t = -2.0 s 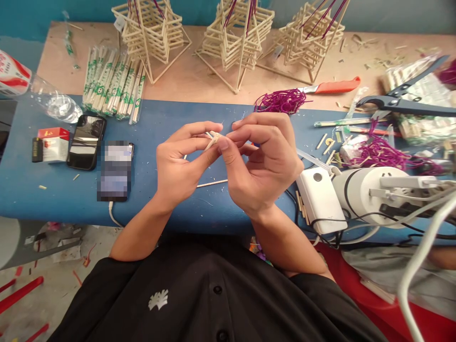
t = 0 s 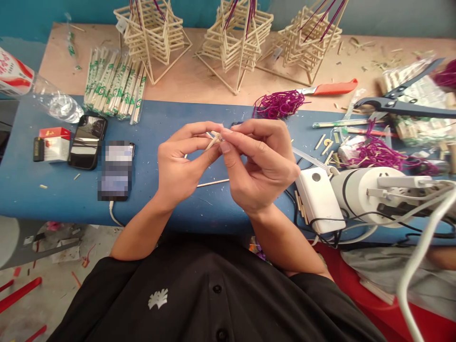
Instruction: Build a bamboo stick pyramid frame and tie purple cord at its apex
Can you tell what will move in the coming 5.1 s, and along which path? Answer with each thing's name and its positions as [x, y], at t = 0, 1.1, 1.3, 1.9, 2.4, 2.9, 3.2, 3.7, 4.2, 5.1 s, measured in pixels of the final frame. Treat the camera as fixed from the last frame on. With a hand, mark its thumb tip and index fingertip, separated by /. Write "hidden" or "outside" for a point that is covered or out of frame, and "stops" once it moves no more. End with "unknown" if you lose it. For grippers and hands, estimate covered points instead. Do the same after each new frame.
bamboo stick pyramid frame: [213, 160] [211, 160] [211, 160] [211, 160] [211, 159] [211, 159] [211, 159] [211, 159] [212, 159] [220, 177]
left hand: [233, 150]/[229, 145] [232, 149]/[227, 147] [231, 147]/[226, 148] [233, 150]/[226, 149] [233, 149]/[227, 145] [225, 144]/[227, 147] [226, 145]/[227, 147] [230, 148]/[228, 145] [235, 150]/[228, 148] [240, 180]/[236, 169]
right hand: [226, 141]/[217, 136] [222, 134]/[222, 141] [218, 137]/[222, 145] [218, 134]/[222, 139] [218, 138]/[217, 140] [215, 140]/[230, 149] [216, 134]/[226, 143] [223, 136]/[222, 142] [215, 134]/[224, 138] [224, 158]/[227, 150]

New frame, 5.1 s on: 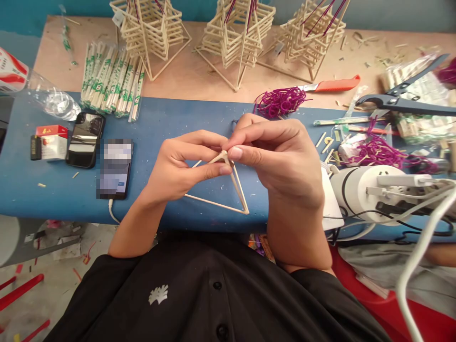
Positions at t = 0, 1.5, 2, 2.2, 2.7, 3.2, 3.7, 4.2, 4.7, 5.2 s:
bamboo stick pyramid frame: [220, 177] [225, 178] [225, 188] [227, 189] [226, 184] [226, 183] [224, 179] [227, 178] [218, 171] [219, 172]
left hand: [240, 180]/[236, 169] [241, 185]/[241, 171] [240, 203]/[238, 192] [240, 203]/[240, 191] [238, 195]/[242, 187] [239, 194]/[240, 184] [237, 186]/[240, 174] [241, 195]/[241, 179] [243, 184]/[240, 171] [241, 185]/[242, 170]
right hand: [224, 158]/[227, 149] [233, 161]/[231, 147] [233, 182]/[220, 175] [234, 179]/[223, 173] [229, 178]/[243, 170] [234, 175]/[238, 164] [233, 175]/[242, 162] [234, 171]/[239, 150] [230, 171]/[229, 156] [228, 173]/[222, 163]

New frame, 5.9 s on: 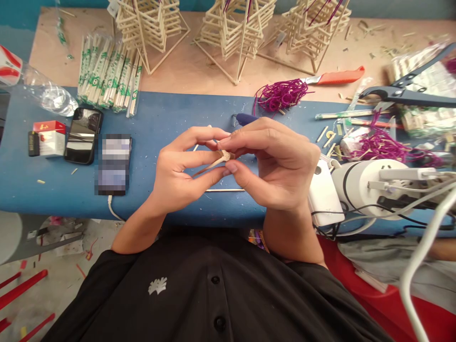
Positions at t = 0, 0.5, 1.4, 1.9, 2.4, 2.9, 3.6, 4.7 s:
bamboo stick pyramid frame: [214, 164] [216, 164] [217, 164] [216, 165] [218, 165] [217, 166] [219, 166] [236, 183]
left hand: [233, 172]/[239, 161] [217, 170]/[202, 153] [244, 180]/[199, 140] [238, 171]/[198, 137] [244, 178]/[194, 134] [237, 164]/[196, 134] [240, 160]/[208, 149] [233, 161]/[219, 141]
right hand: [227, 162]/[216, 148] [225, 161]/[218, 147] [225, 162]/[217, 150] [224, 161]/[217, 150] [227, 160]/[218, 152] [224, 160]/[217, 152] [229, 159]/[221, 152] [233, 158]/[237, 155]

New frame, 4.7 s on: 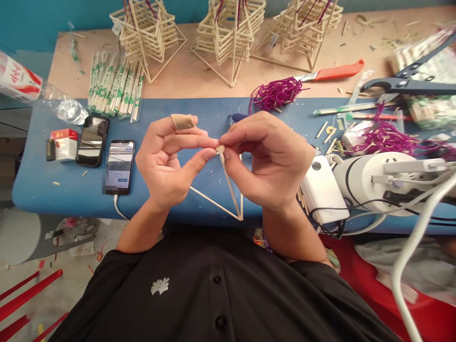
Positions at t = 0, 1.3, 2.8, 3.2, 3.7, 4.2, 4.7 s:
bamboo stick pyramid frame: [221, 176] [232, 178] [228, 148] [226, 153] [226, 158] [225, 153] [213, 172]
small dark blade: hidden hidden hidden [232, 188] [227, 184] [222, 181] [222, 174]
left hand: [218, 155]/[203, 138] [197, 165]/[181, 143] [198, 153]/[183, 132] [196, 157]/[184, 135] [197, 160]/[183, 137] [194, 154]/[180, 130] [198, 153]/[191, 133]
right hand: [219, 154]/[218, 149] [248, 151]/[260, 148] [245, 167]/[244, 172] [230, 192]/[228, 188] [213, 186]/[207, 191] [219, 181]/[213, 176] [233, 218]/[229, 223]

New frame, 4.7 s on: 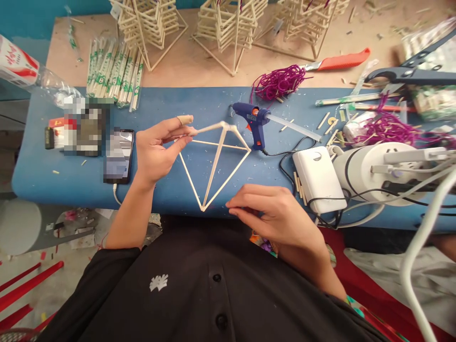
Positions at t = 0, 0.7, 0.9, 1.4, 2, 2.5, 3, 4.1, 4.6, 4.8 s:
small dark blade: [221, 162] [220, 137] [217, 135] [214, 135] hidden hidden [217, 133] hidden hidden hidden
left hand: [197, 139]/[190, 119] [213, 150]/[202, 121] [216, 153]/[202, 125] [216, 153]/[214, 135] [217, 154]/[215, 134] [218, 161]/[212, 135] [219, 166]/[212, 139] [218, 154]/[213, 147] stops
right hand: [232, 205]/[227, 209] [228, 142]/[222, 149] [226, 141]/[221, 147] [221, 141]/[215, 146] [221, 144]/[210, 136] [220, 144]/[208, 135] [217, 145]/[211, 140] [218, 143]/[210, 142] stops

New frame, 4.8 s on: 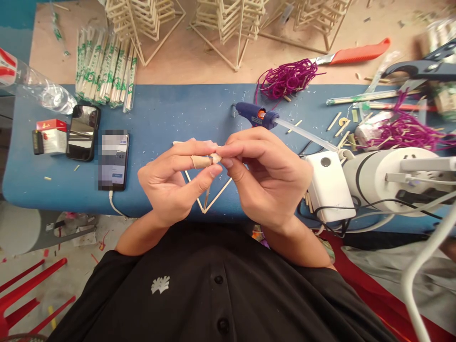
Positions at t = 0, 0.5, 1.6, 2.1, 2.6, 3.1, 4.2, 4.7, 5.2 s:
bamboo stick pyramid frame: [209, 173] [209, 173] [205, 177] [205, 178] [205, 181] [205, 169] [154, 169] [147, 168] [160, 164]
left hand: [219, 168]/[216, 163] [219, 169]/[215, 164] [221, 170]/[216, 162] [222, 171]/[218, 165] [193, 177]/[198, 169] [130, 171]/[145, 158] [147, 182]/[128, 143] [141, 174]/[128, 130] [169, 176]/[141, 138]
right hand: [222, 157]/[213, 160] [223, 159]/[214, 162] [223, 160]/[206, 167] [227, 165]/[200, 162] [224, 167]/[206, 176] unknown

